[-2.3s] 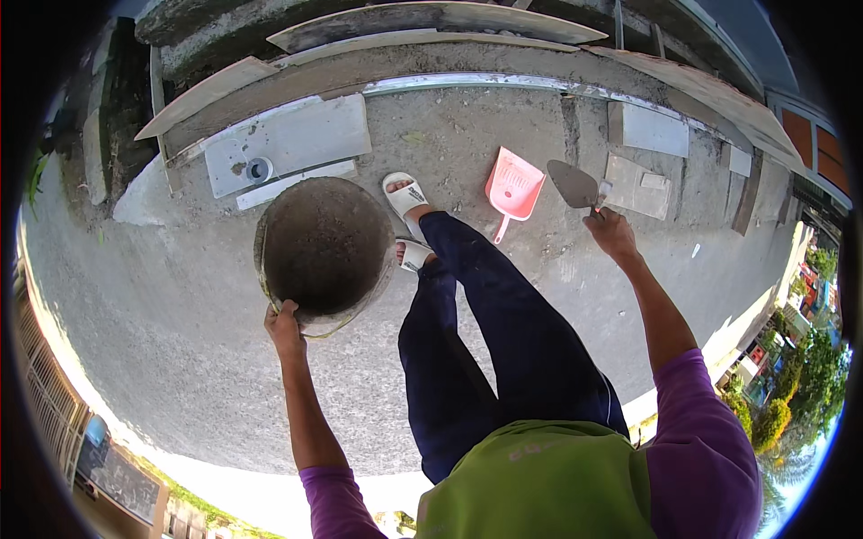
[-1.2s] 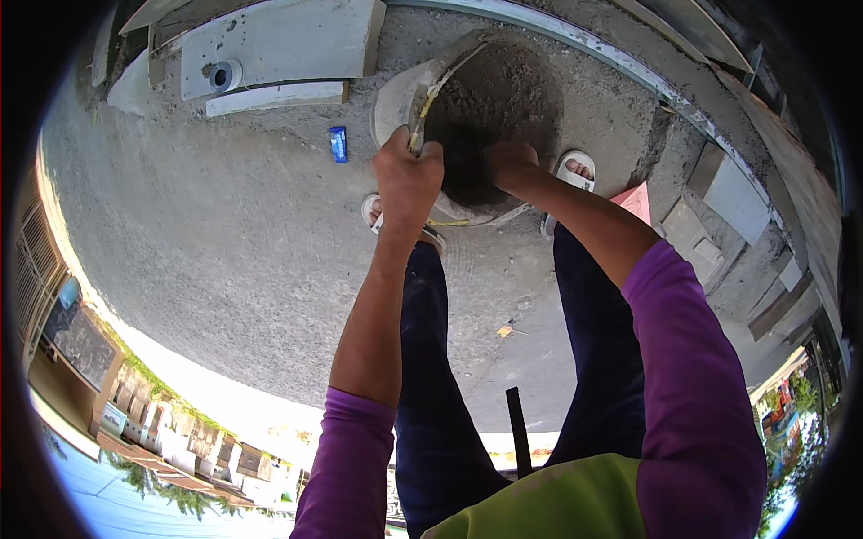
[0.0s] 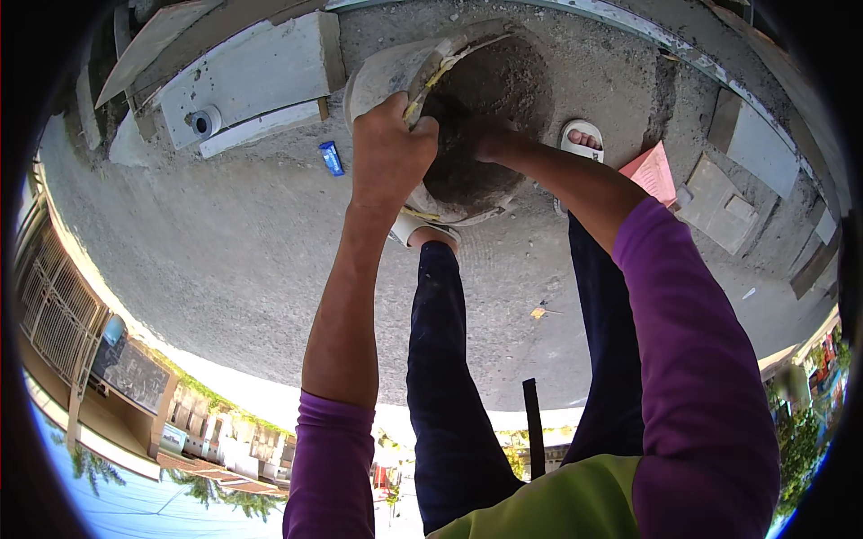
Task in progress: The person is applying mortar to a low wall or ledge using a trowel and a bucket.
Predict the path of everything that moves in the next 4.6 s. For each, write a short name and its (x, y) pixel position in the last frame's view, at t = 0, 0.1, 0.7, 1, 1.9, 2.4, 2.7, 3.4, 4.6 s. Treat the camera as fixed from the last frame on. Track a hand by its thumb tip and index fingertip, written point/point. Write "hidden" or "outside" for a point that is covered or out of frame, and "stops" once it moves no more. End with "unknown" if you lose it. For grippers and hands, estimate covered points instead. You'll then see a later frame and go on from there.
mortar bucket with yellow handle: (458, 119) (435, 131) (452, 116) (443, 113) (447, 107) (428, 111) (435, 111) (446, 107) (437, 119)
left hand: (421, 123)/(410, 121) (395, 134)/(385, 132) (389, 99)/(374, 105) (372, 95)/(359, 98) (377, 84)/(362, 82) (357, 82)/(346, 79) (377, 83)/(361, 81) (406, 72)/(390, 63) (412, 99)/(394, 99)
right hand: (470, 142)/(469, 137) (455, 170)/(453, 168) (457, 111)/(450, 113) (438, 127)/(438, 128) (415, 159)/(416, 160) (422, 128)/(420, 128) (415, 144)/(419, 144) (451, 138)/(451, 134) (450, 149)/(448, 144)

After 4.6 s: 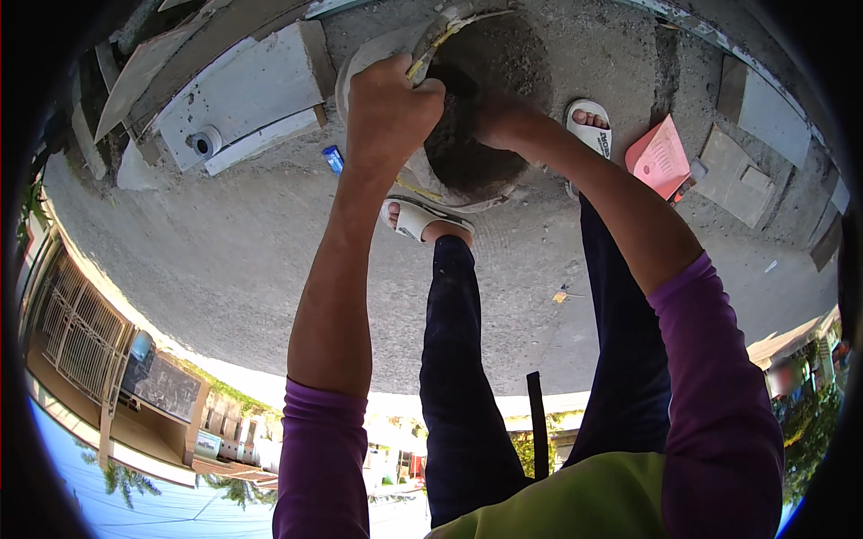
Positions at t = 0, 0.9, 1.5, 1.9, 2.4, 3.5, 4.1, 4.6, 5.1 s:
mortar bucket with yellow handle: (458, 102) (410, 164) (434, 111) (422, 124) (436, 122) (440, 124) (423, 124) (433, 118) (411, 132)
left hand: (430, 84)/(411, 85) (379, 223)/(391, 224) (407, 116)/(399, 134) (378, 138)/(373, 149) (399, 130)/(392, 135) (398, 127)/(391, 134) (363, 108)/(359, 107) (364, 87)/(361, 86) (341, 106)/(342, 102)
right hand: (479, 130)/(476, 125) (462, 158)/(464, 158) (468, 72)/(470, 60) (437, 110)/(434, 106) (463, 118)/(463, 111) (465, 125)/(457, 113) (437, 137)/(438, 134) (431, 134)/(431, 130) (404, 149)/(406, 142)

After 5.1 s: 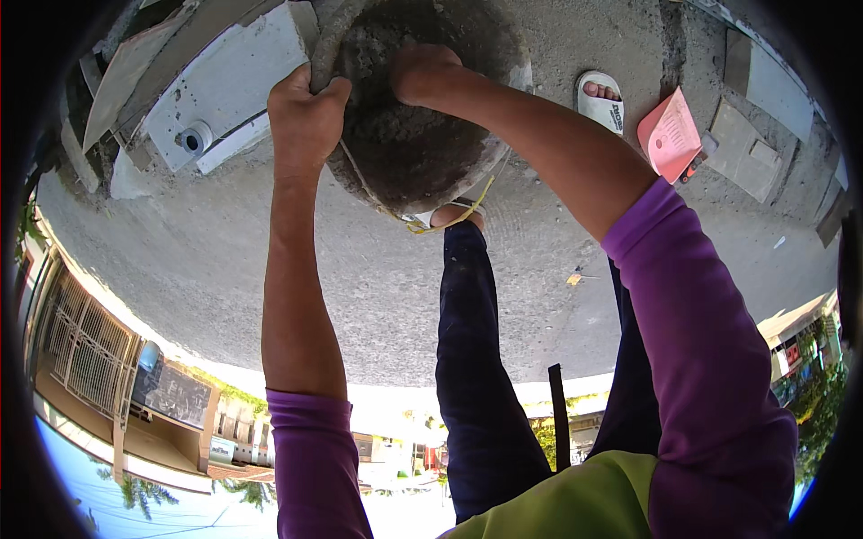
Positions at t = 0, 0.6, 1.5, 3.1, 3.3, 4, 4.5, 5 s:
mortar bucket with yellow handle: (421, 102) (431, 90) (449, 96) (405, 123) (421, 107) (435, 102) (435, 116) (416, 113)
left hand: (341, 77)/(342, 73) (362, 81)/(358, 87) (421, 109)/(410, 119) (340, 140)/(336, 139) (345, 116)/(342, 115) (359, 108)/(356, 111) (388, 121)/(380, 125) (354, 126)/(351, 129)
right hand: (409, 129)/(411, 122) (450, 124)/(453, 122) (470, 94)/(461, 77) (421, 96)/(419, 94) (440, 133)/(438, 127) (429, 123)/(429, 119) (460, 133)/(459, 118) (421, 112)/(425, 110)

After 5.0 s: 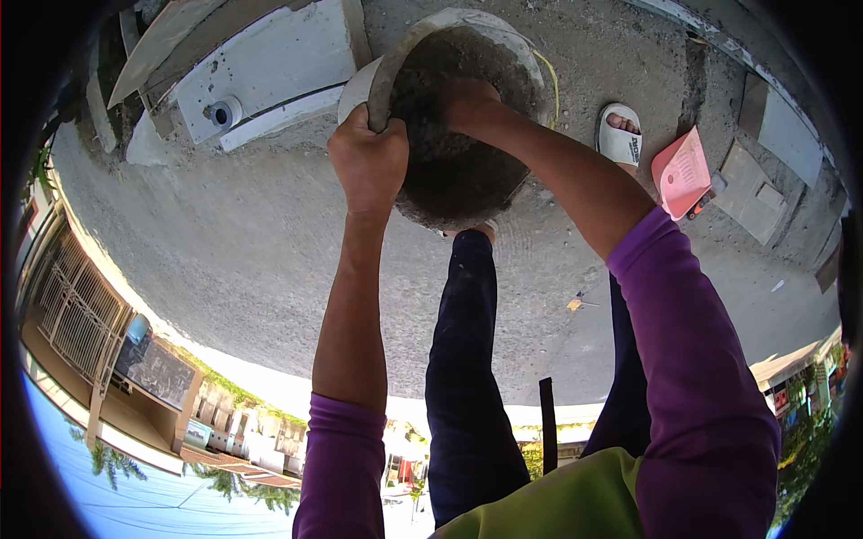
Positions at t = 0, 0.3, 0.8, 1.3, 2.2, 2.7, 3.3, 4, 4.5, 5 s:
mortar bucket with yellow handle: (450, 119) (446, 123) (457, 120) (446, 125) (417, 136) (419, 151) (395, 136) (390, 128) (389, 130) (420, 133)
metal trowel with wooden handle: hidden hidden hidden hidden hidden hidden (433, 144) outside outside (416, 96)
left hand: (389, 122)/(386, 124) (384, 133)/(382, 135) (393, 127)/(391, 130) (394, 150)/(391, 151) (417, 168)/(410, 179) (402, 161)/(392, 183) (340, 153)/(350, 175) (312, 156)/(331, 172) (319, 157)/(331, 174) (371, 133)/(364, 163)
right hand: (449, 121)/(452, 120) (456, 128)/(460, 127) (441, 154)/(445, 148) (527, 148)/(524, 130) (476, 108)/(481, 103) (458, 154)/(458, 143) (454, 150)/(470, 141) (496, 0)/(515, 2) outside (451, 93)/(450, 89)

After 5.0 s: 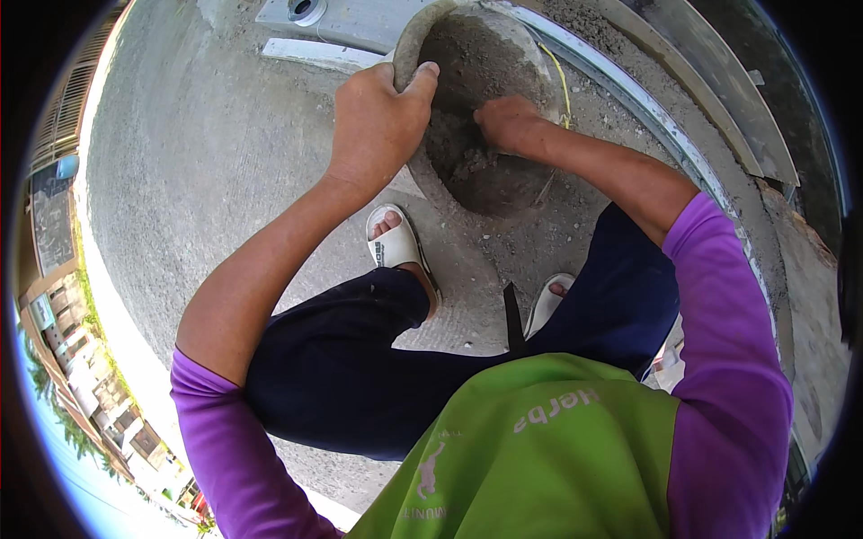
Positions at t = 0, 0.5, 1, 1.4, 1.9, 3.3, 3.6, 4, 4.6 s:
mortar bucket with yellow handle: (479, 108) (450, 117) (438, 108) (448, 99) (439, 99) stops
metal trowel with wooden handle: (458, 116) (431, 162) (503, 100) (653, 31) (631, 35) (641, 57) (642, 58) (642, 39) (633, 64)
left hand: (442, 66)/(394, 100) (381, 75)/(356, 115) (343, 68)/(332, 109) (355, 56)/(339, 95) (344, 62)/(327, 104) (343, 59)/(330, 94) stops
right hand: (491, 135)/(490, 133) (451, 181)/(464, 182) (532, 137)/(534, 145) (661, 55)/(672, 59) (648, 59)/(655, 59) (656, 71)/(666, 81) (658, 89)/(663, 84) (653, 65)/(663, 64) (653, 75)/(661, 85)

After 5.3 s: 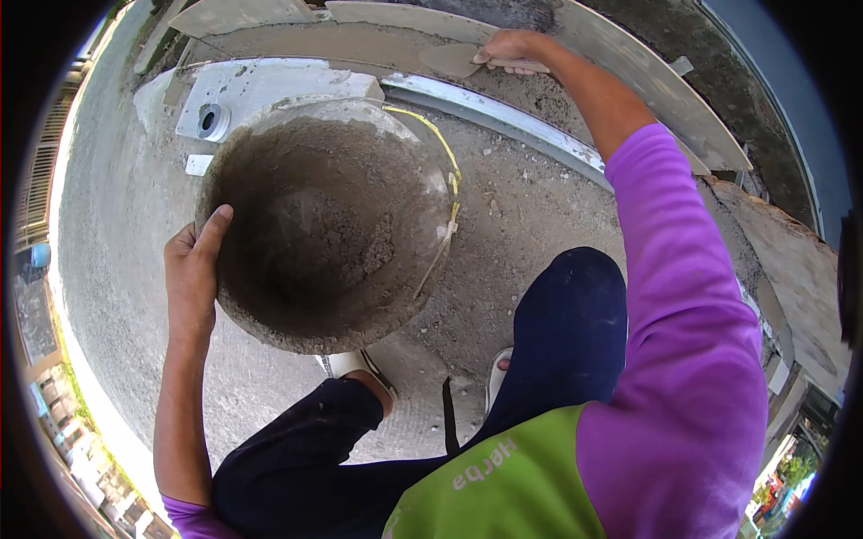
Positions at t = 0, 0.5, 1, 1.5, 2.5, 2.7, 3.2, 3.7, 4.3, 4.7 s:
metal trowel with wooden handle: (458, 61) (532, 97) (452, 65) (572, 120) (564, 104) (603, 135) (495, 74) (620, 140) (461, 57) (617, 136)
right hand: (475, 59)/(495, 65) (552, 102)/(565, 110) (470, 64)/(490, 70) (593, 129)/(601, 140) (584, 118)/(595, 124) (618, 148)/(625, 141) (520, 83)/(524, 72) (639, 160)/(642, 147) (482, 60)/(495, 62) (632, 151)/(636, 143)

